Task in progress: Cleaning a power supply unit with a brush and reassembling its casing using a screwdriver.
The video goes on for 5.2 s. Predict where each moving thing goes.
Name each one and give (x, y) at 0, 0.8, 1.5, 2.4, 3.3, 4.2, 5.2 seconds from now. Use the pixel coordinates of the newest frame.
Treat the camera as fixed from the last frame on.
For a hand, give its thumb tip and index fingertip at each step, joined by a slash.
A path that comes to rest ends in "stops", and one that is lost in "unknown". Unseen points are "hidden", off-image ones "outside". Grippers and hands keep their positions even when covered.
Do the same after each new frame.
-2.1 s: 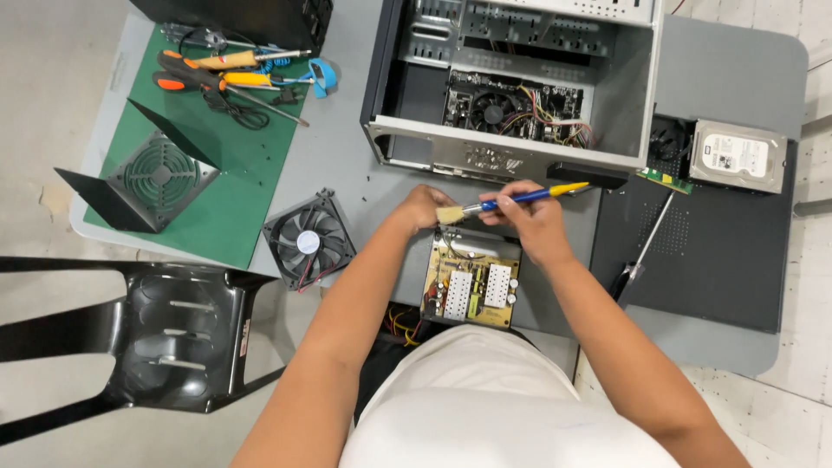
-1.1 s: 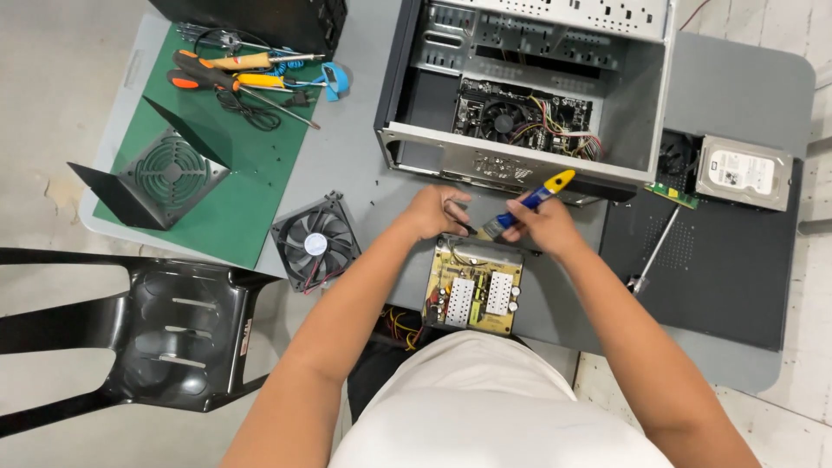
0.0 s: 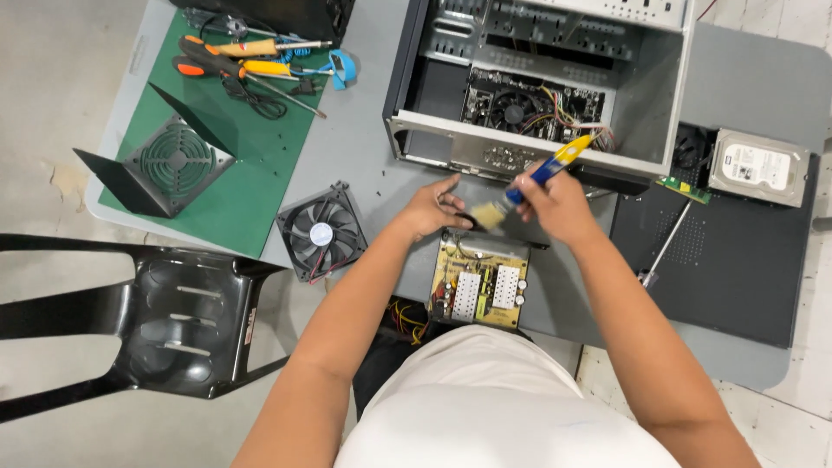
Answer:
blue and yellow paintbrush: (530, 183) (520, 179) (563, 248) (555, 252) stops
long screwdriver with clear and black handle: (660, 256) (660, 256) (660, 256) (660, 256) (660, 256) (761, 247) (645, 262)
small black screw: (378, 194) (378, 194) (378, 194) (378, 194) (378, 194) (378, 194) (410, 193)
left hand: (468, 233)/(457, 179) (464, 227)/(458, 182) (470, 242)/(464, 224) (450, 203)/(457, 214) (440, 265)/(443, 244) (425, 246)/(428, 228) (397, 181)/(397, 179)
right hand: (519, 182)/(516, 191) (508, 182)/(508, 190) (564, 252)/(553, 235) (525, 249)/(507, 228) (573, 304)/(611, 260) (767, 312)/(765, 304) (679, 320)/(679, 277)

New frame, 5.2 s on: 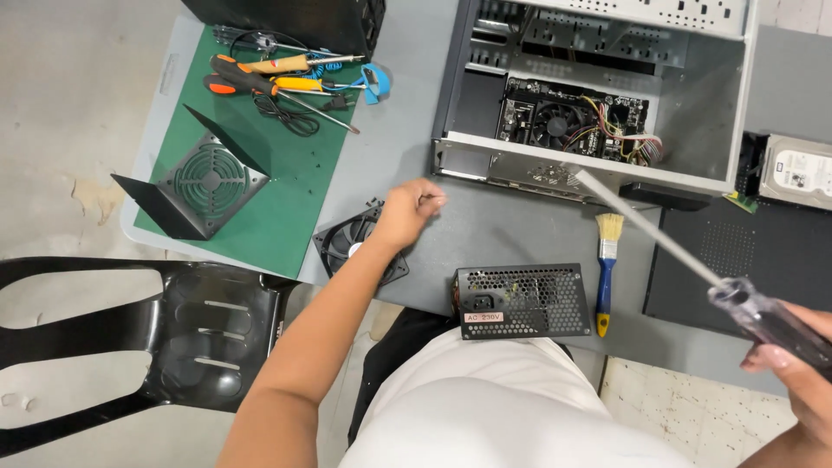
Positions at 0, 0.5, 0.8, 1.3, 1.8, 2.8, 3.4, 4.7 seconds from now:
power supply unit: (523, 302) (523, 302) (523, 302) (523, 302) (523, 302) (521, 284) (524, 281) (510, 286)
long screwdriver with clear and black handle: (718, 283) (667, 314) (667, 319) (692, 341) (705, 332) (742, 271) (633, 232) hidden
small black screw: (464, 215) (506, 220) (506, 225) (517, 250) (529, 249) (536, 286) (503, 276) hidden
left hand: (444, 200)/(443, 197) (501, 239)/(505, 233) (498, 226)/(501, 225) (512, 247)/(510, 245) (529, 256)/(523, 254) (494, 300)/(490, 278) (493, 295)/(484, 278) (494, 300)/(483, 282)
right hand: (763, 348)/(759, 301) (722, 376)/(737, 325) (718, 377)/(736, 330) (758, 408)/(775, 348) (813, 391)/outside outside (764, 170)/(740, 152) (638, 273)/(578, 260)

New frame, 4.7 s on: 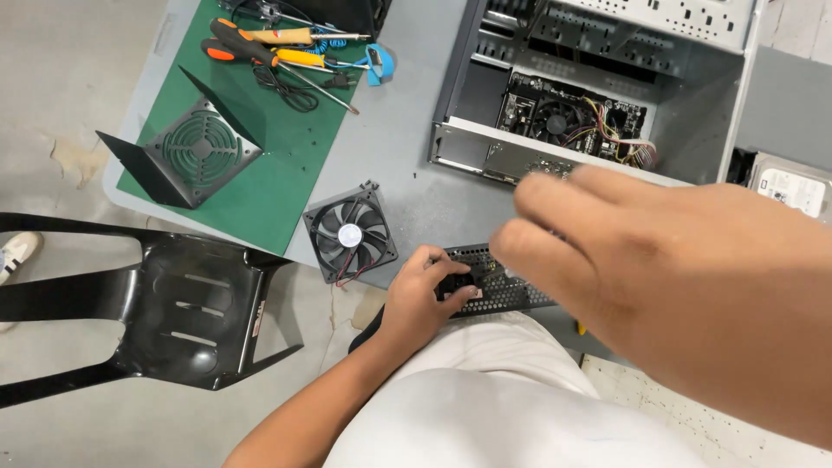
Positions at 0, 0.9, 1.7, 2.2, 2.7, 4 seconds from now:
long screwdriver with clear and black handle: hidden (532, 261) (531, 287) hidden hidden (551, 265)
right hand: (615, 267)/(558, 250) (615, 289)/(564, 297) (606, 296)/(577, 291) (579, 302)/(547, 268) (561, 305)/(531, 267) (542, 339)/(561, 291)

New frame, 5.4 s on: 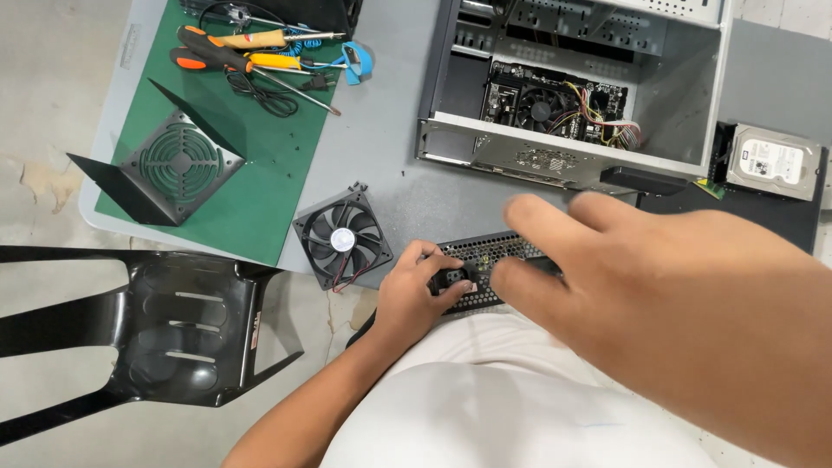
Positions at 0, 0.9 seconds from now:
right hand: (560, 336)/(562, 289) (596, 309)/(569, 289)

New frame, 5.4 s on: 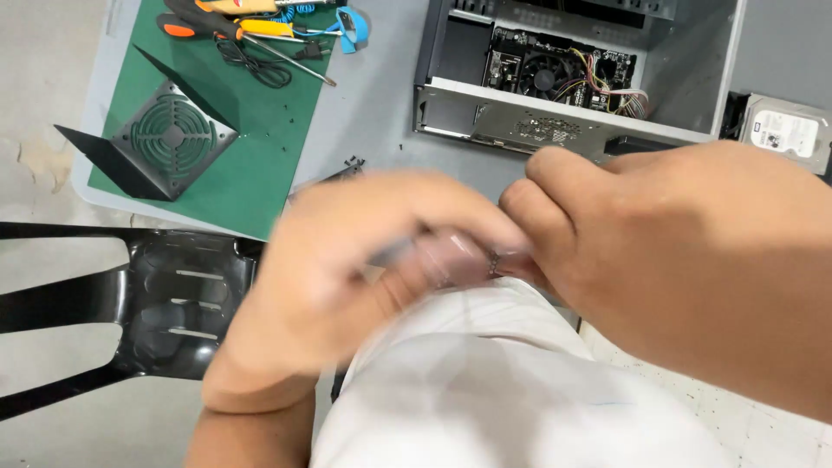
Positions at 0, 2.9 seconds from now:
long screwdriver with clear and black handle: (491, 264) (618, 246)
left hand: (467, 207)/(503, 199) (421, 227)/(421, 203)
right hand: (541, 263)/(594, 239) (721, 261)/(717, 224)

